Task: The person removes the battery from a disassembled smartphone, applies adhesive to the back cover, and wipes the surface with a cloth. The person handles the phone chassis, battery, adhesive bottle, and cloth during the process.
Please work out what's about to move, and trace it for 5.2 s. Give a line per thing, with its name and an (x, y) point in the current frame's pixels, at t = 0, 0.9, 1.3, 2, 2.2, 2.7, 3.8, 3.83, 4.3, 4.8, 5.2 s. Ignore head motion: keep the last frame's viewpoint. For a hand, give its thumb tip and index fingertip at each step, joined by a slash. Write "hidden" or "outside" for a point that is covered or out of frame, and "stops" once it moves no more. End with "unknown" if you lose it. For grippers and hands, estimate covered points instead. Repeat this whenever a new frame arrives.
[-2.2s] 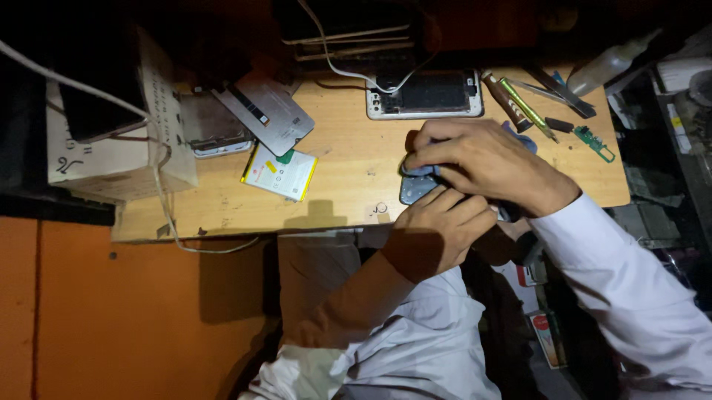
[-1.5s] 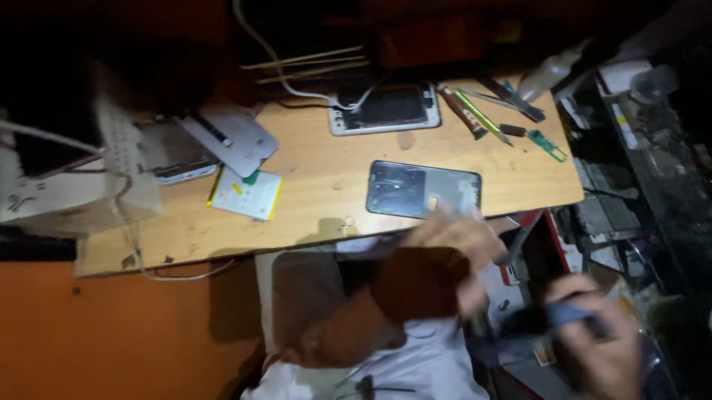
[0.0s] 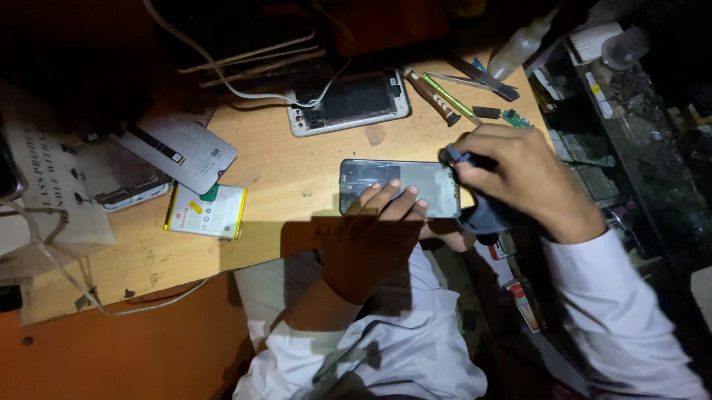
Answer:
dark blue cloth: (481, 206) (485, 208) (526, 238) (408, 341) (380, 345) (301, 314) stops
translucent adhesive bottle: (516, 49) (516, 49) (516, 49) (516, 49) (522, 44) (436, 170) (415, 159) (415, 159) (419, 159) (452, 162) (483, 164)
left hand: (425, 221)/(422, 205) (420, 218)/(423, 205) (433, 227)/(429, 210) (406, 362)/(408, 338) (354, 339)/(360, 319) (272, 275)/(281, 255) (276, 273)/(287, 245) (276, 272)/(287, 245) (275, 274)/(286, 243) (272, 274)/(280, 244) (271, 275)/(286, 249)
right hand: (459, 170)/(458, 149) (431, 167)/(434, 153) (566, 243)/(558, 233) (547, 120)/(576, 106) (498, 61)/(551, 27) (422, 187)/(431, 142) (403, 179)/(408, 146) (403, 180)/(408, 146) (408, 179)/(415, 145) (440, 181)/(452, 148) (469, 181)/(481, 147)

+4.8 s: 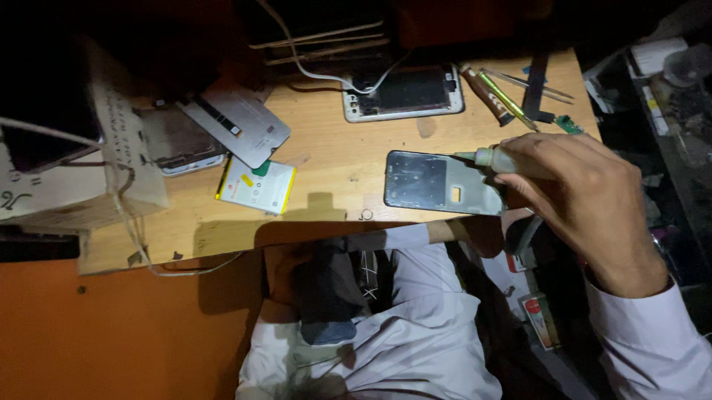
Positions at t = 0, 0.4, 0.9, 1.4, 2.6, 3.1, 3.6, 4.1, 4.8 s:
dark blue cloth: (327, 294) (325, 294) (332, 293) (333, 295) (410, 321) (495, 309) (564, 282) (531, 190) (536, 195)
translucent adhesive bottle: (514, 161) (547, 167) (599, 178) (614, 189) (616, 23) (597, 42) stops
left hand: (303, 256)/(313, 227) (302, 256)/(318, 233) (302, 253)/(325, 237) (305, 253)/(329, 229) (388, 283)/(396, 279) (502, 336)/(507, 318) (511, 264)/(503, 244) (476, 211)/(481, 194) (477, 212)/(479, 197)
right hand: (500, 180)/(517, 146) (530, 182)/(549, 149) (579, 196)/(603, 159) (594, 211)/(618, 170) (598, 36)/(641, 5) (558, 281)/(535, 266) (604, 258)/(600, 258) (521, 169)/(520, 149) (506, 171)/(498, 142)

